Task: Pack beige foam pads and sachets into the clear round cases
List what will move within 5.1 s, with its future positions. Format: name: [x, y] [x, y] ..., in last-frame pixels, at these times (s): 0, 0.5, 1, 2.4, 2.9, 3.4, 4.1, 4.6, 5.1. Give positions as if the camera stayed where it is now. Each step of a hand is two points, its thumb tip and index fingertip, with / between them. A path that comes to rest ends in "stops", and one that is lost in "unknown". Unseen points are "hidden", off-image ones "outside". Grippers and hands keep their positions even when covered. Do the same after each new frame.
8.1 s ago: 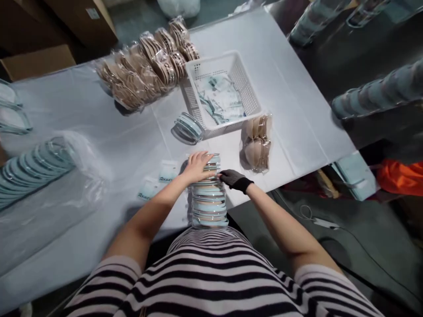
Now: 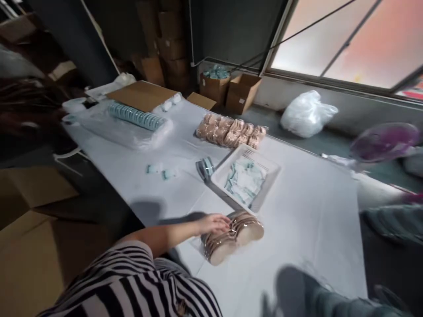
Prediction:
long row of clear round cases: [136, 116] [136, 116] [136, 116] hidden [113, 151] [101, 133] [97, 129] [97, 129] [99, 132]
left hand: [226, 227]/[227, 222] [156, 173]/[157, 166] [157, 180]/[165, 174] unknown

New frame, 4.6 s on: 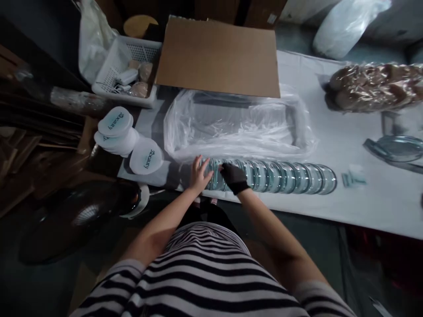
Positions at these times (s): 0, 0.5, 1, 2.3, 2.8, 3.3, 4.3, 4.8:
left hand: [212, 171]/[209, 160] [214, 175]/[214, 167] [227, 180]/[229, 167] [241, 185]/[242, 168] [250, 187]/[254, 168] [256, 188]/[262, 174] [258, 192]/[263, 175] [263, 190]/[265, 175]
right hand: [218, 171]/[219, 170] [219, 179]/[217, 176] [233, 168]/[233, 166] [245, 177]/[243, 176] [260, 179]/[257, 177] unknown

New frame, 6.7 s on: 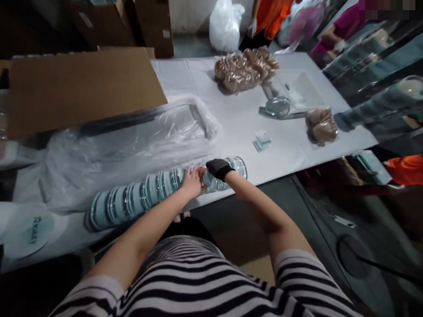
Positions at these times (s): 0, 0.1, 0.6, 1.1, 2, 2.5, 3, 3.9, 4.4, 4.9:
long row of clear round cases: [171, 185] [170, 185] [169, 189] [171, 189] [172, 187] [182, 185] [167, 186] stops
oval Sbeauty label card: hidden hidden hidden hidden hidden hidden hidden [28, 230] [40, 214] [147, 175]
oval Sbeauty label card: hidden hidden hidden hidden hidden hidden hidden [33, 224] [62, 208] [163, 178]
left hand: [206, 185]/[204, 169] [206, 185]/[204, 169] [219, 184]/[216, 166] [224, 182]/[220, 168] [229, 175]/[224, 160] [228, 172]/[221, 157] [20, 238]/[12, 232] [16, 237]/[20, 229] [47, 216]/[62, 209] [158, 181]/[159, 178]
right hand: [207, 172]/[208, 172] [210, 179]/[210, 179] [226, 168]/[226, 167] unknown

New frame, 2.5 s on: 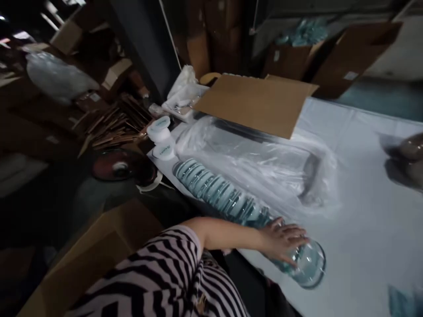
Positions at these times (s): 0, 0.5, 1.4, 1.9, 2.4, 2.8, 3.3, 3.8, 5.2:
long row of clear round cases: [235, 207] [226, 195] stops
oval Sbeauty label card: hidden hidden [166, 146] [174, 145] [225, 174] [297, 221] [322, 237] [321, 241] [302, 225]
oval Sbeauty label card: hidden hidden [169, 146] [180, 149] [232, 188] outside [312, 277] [295, 269] hidden
left hand: [296, 260]/[305, 236] [162, 147]/[162, 142] [162, 145]/[165, 143] [175, 148]/[179, 150] [228, 186]/[228, 184] [291, 216]/[296, 215] [312, 230]/[322, 235] [315, 236]/[323, 235] [295, 219]/[301, 218]

